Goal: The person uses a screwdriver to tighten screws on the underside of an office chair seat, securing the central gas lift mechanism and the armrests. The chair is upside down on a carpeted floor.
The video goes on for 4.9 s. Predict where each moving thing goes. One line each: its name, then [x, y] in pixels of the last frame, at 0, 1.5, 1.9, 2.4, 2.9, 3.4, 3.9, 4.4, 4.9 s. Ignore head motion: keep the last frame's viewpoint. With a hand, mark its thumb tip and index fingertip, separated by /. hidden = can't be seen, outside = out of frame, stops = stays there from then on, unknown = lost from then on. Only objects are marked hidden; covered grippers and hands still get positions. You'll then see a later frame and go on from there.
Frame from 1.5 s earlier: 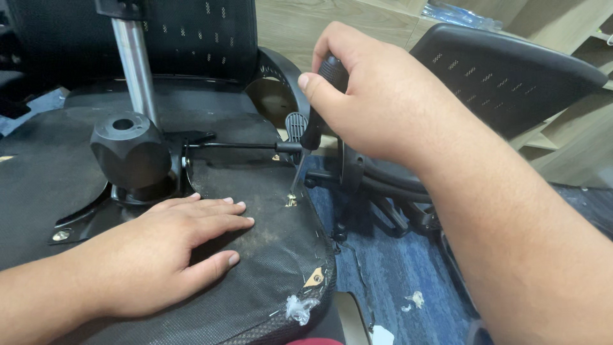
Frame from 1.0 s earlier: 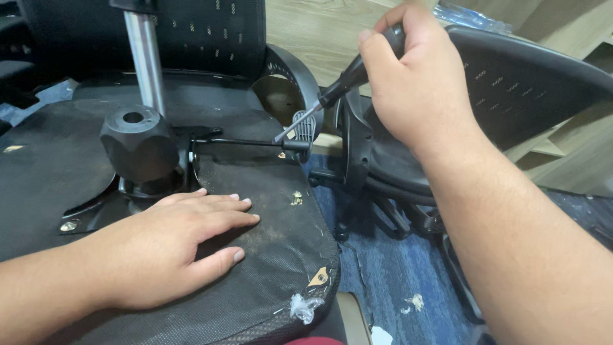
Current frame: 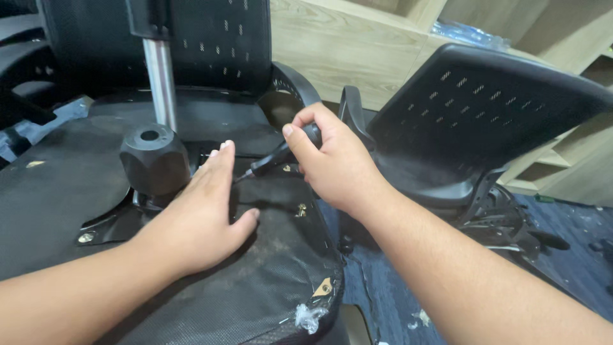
left hand: [252, 217]/[227, 143] [254, 217]/[247, 154] [253, 217]/[248, 154] [253, 219]/[250, 156] [253, 219]/[249, 159] [254, 219]/[244, 163] [252, 218]/[240, 163] [251, 218]/[241, 160] [253, 220]/[245, 164]
right hand: [282, 130]/[291, 134] [288, 133]/[289, 133] [290, 129]/[289, 134] [290, 136]/[291, 135] [290, 140]/[287, 131] [286, 148]/[286, 127] [288, 146]/[287, 126] [284, 142]/[282, 124] [295, 141]/[291, 124]

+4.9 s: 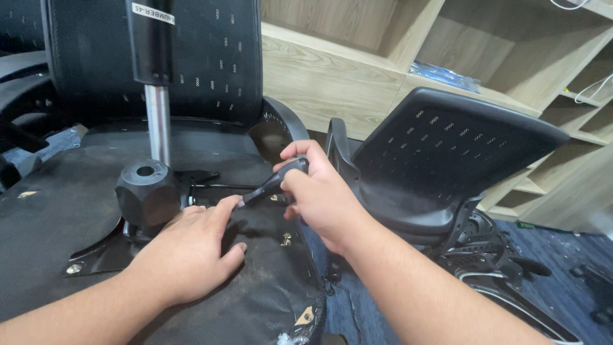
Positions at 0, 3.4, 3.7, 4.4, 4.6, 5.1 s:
black-handled screwdriver: [259, 193] outside outside outside outside outside
left hand: [242, 250]/[236, 196] outside outside outside outside outside
right hand: [282, 176]/[279, 159] outside outside outside outside outside

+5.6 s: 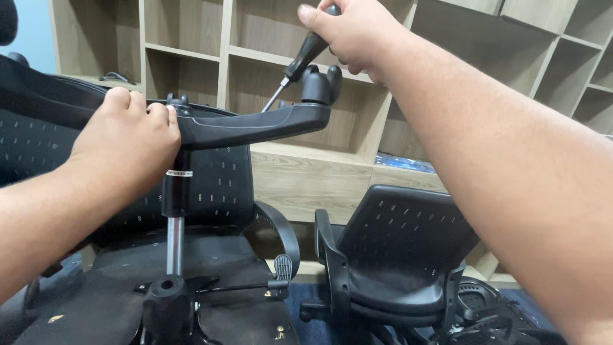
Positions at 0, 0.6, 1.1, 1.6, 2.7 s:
black-handled screwdriver: [296, 69] [296, 64] [296, 67] [298, 68] [268, 259]
left hand: [156, 139]/[154, 118] [157, 144]/[148, 125] [158, 142]/[154, 121] [156, 147]/[151, 126] outside/[211, 343]
right hand: [309, 15]/[319, 30] [311, 15]/[317, 27] [303, 18]/[316, 24] [302, 18]/[317, 20] [271, 237]/[287, 219]

